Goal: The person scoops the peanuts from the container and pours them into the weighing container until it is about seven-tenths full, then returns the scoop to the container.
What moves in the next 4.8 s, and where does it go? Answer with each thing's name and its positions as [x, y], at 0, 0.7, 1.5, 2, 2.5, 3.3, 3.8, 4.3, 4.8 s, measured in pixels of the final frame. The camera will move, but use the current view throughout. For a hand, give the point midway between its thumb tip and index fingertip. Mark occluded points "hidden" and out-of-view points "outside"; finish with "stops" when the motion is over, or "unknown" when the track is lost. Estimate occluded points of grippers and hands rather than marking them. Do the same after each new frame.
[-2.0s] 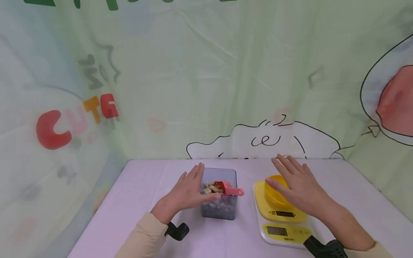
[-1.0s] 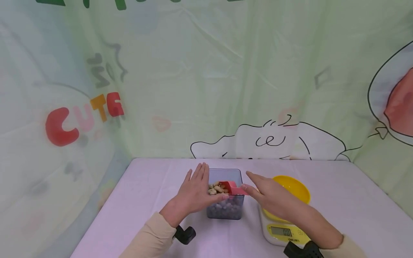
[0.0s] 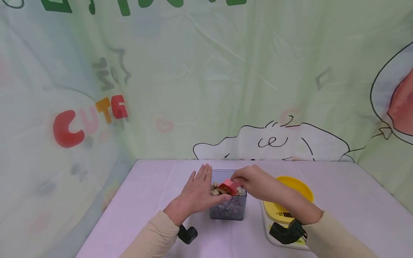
pink plastic scoop: [230, 186] [228, 187] [234, 185] [234, 185] [233, 186] [232, 186] [234, 183] [236, 183] [239, 183]
right hand: [242, 182] [240, 182] [244, 176] [245, 175] [244, 175] [243, 177] [250, 173] [258, 172] [264, 172]

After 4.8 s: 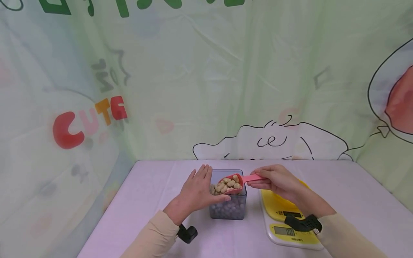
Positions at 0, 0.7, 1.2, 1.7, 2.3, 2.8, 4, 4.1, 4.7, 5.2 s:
pink plastic scoop: [238, 182] [245, 175] [259, 171] [280, 171] [302, 177] [310, 180] [297, 174] [294, 173] [260, 167] [240, 172]
right hand: [263, 171] [272, 166] [285, 163] [310, 162] [333, 169] [344, 171] [329, 164] [324, 164] [290, 156] [263, 162]

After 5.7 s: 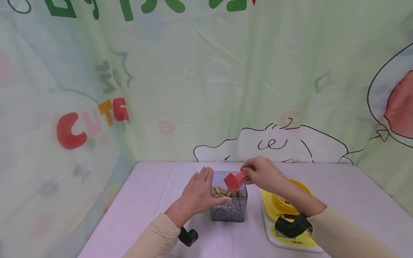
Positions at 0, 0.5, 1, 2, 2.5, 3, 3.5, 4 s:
pink plastic scoop: [235, 181] [230, 186] [231, 189] stops
right hand: [251, 172] [247, 177] [246, 181] [247, 177] [246, 180] [243, 181] [244, 180] [245, 179]

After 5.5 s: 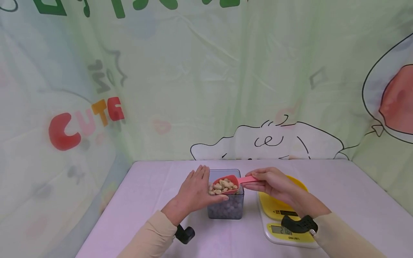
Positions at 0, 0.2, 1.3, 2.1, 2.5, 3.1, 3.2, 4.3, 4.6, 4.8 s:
pink plastic scoop: [234, 183] [235, 182] [266, 171] [297, 173] [308, 177] [314, 177] [315, 174] [270, 166] [252, 167] [241, 169]
right hand: [258, 173] [261, 172] [294, 163] [328, 166] [335, 171] [338, 168] [338, 167] [295, 156] [276, 157] [263, 159]

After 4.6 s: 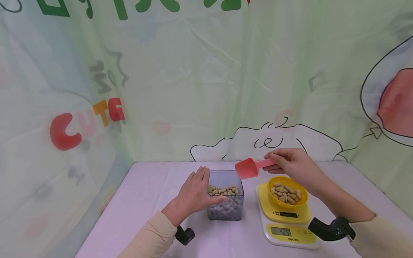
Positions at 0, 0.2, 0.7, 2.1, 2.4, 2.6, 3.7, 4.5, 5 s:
pink plastic scoop: [252, 168] [241, 170] [228, 176] [225, 186] [225, 189] [225, 189] [223, 190] [223, 188] [226, 186]
right hand: [276, 158] [263, 160] [250, 165] [241, 178] [241, 181] [241, 181] [240, 180] [242, 178] [249, 174]

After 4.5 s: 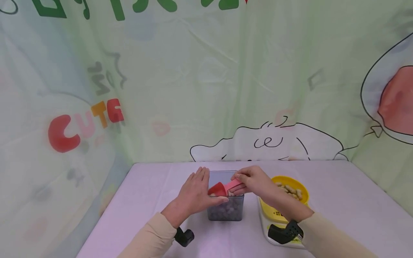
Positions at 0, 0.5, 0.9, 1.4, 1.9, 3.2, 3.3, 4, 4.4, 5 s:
pink plastic scoop: [222, 188] [225, 186] [228, 186] [227, 187] [225, 190] [224, 187] [225, 186] [234, 181] [240, 176] [260, 174]
right hand: [242, 178] [249, 174] [254, 175] [245, 177] [243, 182] [246, 175] [248, 174] [259, 171] [268, 166] [289, 165]

